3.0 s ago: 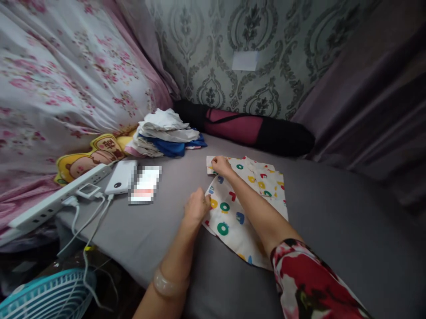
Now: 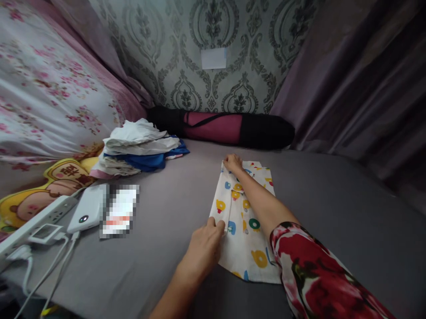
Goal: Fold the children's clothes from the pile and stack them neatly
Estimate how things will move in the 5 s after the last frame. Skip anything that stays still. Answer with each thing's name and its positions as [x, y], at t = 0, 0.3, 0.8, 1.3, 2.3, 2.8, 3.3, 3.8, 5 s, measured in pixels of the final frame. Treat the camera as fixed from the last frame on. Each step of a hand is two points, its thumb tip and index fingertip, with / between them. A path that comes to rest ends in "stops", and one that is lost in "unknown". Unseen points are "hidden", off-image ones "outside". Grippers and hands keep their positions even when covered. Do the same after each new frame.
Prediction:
left hand: [212, 241]/[222, 235] [209, 242]/[219, 237] [217, 222]/[216, 229] [215, 235]/[219, 229] [191, 209]/[197, 204] [192, 211]/[197, 200] [218, 226]/[223, 214] [218, 227]/[223, 214] [218, 228]/[222, 217]
right hand: [224, 161]/[225, 161] [224, 161]/[224, 161] [229, 160]/[225, 159] [219, 171]/[222, 163] [203, 199]/[210, 186] [195, 228]/[200, 209] [231, 178]/[233, 169] [238, 175]/[240, 167] [220, 171]/[222, 163]

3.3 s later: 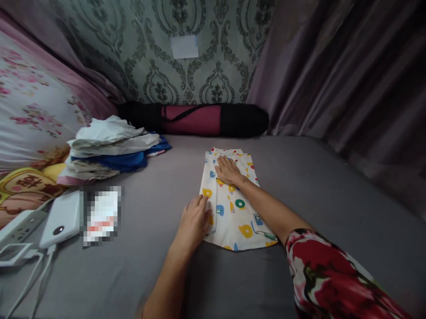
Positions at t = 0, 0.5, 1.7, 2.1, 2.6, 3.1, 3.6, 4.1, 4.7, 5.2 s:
white child's shirt with colorful letters: [234, 196] [233, 196] [230, 197] [232, 197] [233, 196] [232, 197] [230, 194] [234, 201] [234, 198] [233, 186]
left hand: [207, 211]/[211, 199] [207, 211]/[210, 199] [207, 212]/[210, 202] [208, 213]/[210, 203] [209, 213]/[211, 206] [215, 212]/[213, 200] [227, 219]/[220, 201] [206, 242]/[211, 231] [196, 227]/[210, 223] [207, 206]/[205, 207]
right hand: [215, 166]/[218, 158] [222, 162]/[224, 155] [204, 161]/[206, 154] [209, 160]/[212, 153] [215, 167]/[215, 159] [221, 179]/[220, 168] [239, 209]/[238, 192] [266, 248]/[255, 234] [277, 234]/[258, 222] [266, 209]/[259, 211]

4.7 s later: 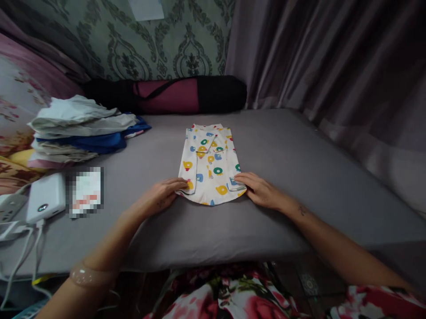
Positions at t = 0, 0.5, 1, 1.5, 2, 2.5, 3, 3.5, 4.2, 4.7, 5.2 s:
white child's shirt with colorful letters: [210, 164] [210, 154] stops
left hand: [177, 192]/[191, 187] [185, 172]/[186, 176] [183, 171]/[181, 169] [201, 172]/[206, 163] [205, 175]/[206, 162] [187, 169]/[189, 159] [177, 163]/[179, 158] [175, 164]/[179, 158] [174, 161]/[178, 158] [176, 163]/[180, 159] [187, 173]/[193, 163]
right hand: [248, 189]/[232, 181] [239, 170]/[235, 174] [238, 169]/[238, 162] [220, 179]/[211, 168] [219, 181]/[206, 170] [218, 178]/[204, 170] [214, 177]/[202, 170] [198, 181]/[186, 172] [183, 181]/[175, 171] [186, 179]/[177, 169] [219, 170]/[210, 159]

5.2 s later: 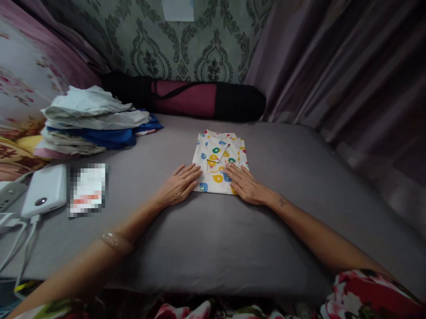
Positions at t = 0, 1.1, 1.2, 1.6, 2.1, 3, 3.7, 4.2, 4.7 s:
white child's shirt with colorful letters: [220, 164] [225, 164] [226, 163] [225, 161] [226, 161] [229, 181] [221, 172] stops
left hand: [197, 184]/[203, 173] [207, 191]/[208, 190] [207, 188]/[207, 188] [204, 185]/[206, 180] [187, 179]/[203, 171] [194, 182]/[195, 182] [197, 158]/[196, 162] [194, 156]/[194, 161] [196, 156]/[192, 159]
right hand: [231, 185]/[222, 171] [226, 201]/[219, 186] [227, 199]/[220, 185] [244, 184]/[232, 174] [255, 184]/[236, 175] [261, 188]/[258, 194] [247, 167]/[246, 153] [243, 168]/[241, 160] [246, 172]/[243, 159]

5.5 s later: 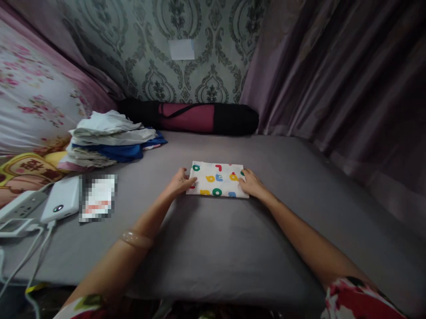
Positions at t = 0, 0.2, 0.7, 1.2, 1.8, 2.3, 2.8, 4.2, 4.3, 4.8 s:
left hand: [196, 178]/[187, 170] [194, 184]/[187, 171] [191, 179]/[191, 169] [215, 177]/[216, 168] [215, 176]/[215, 171] [214, 174]/[212, 167] [206, 167]/[208, 163] unknown
right hand: [240, 179]/[240, 172] [242, 181]/[241, 173] [246, 179]/[242, 176] [218, 177]/[216, 166] [218, 178]/[216, 168] [217, 178]/[216, 168] [209, 183]/[208, 171] unknown

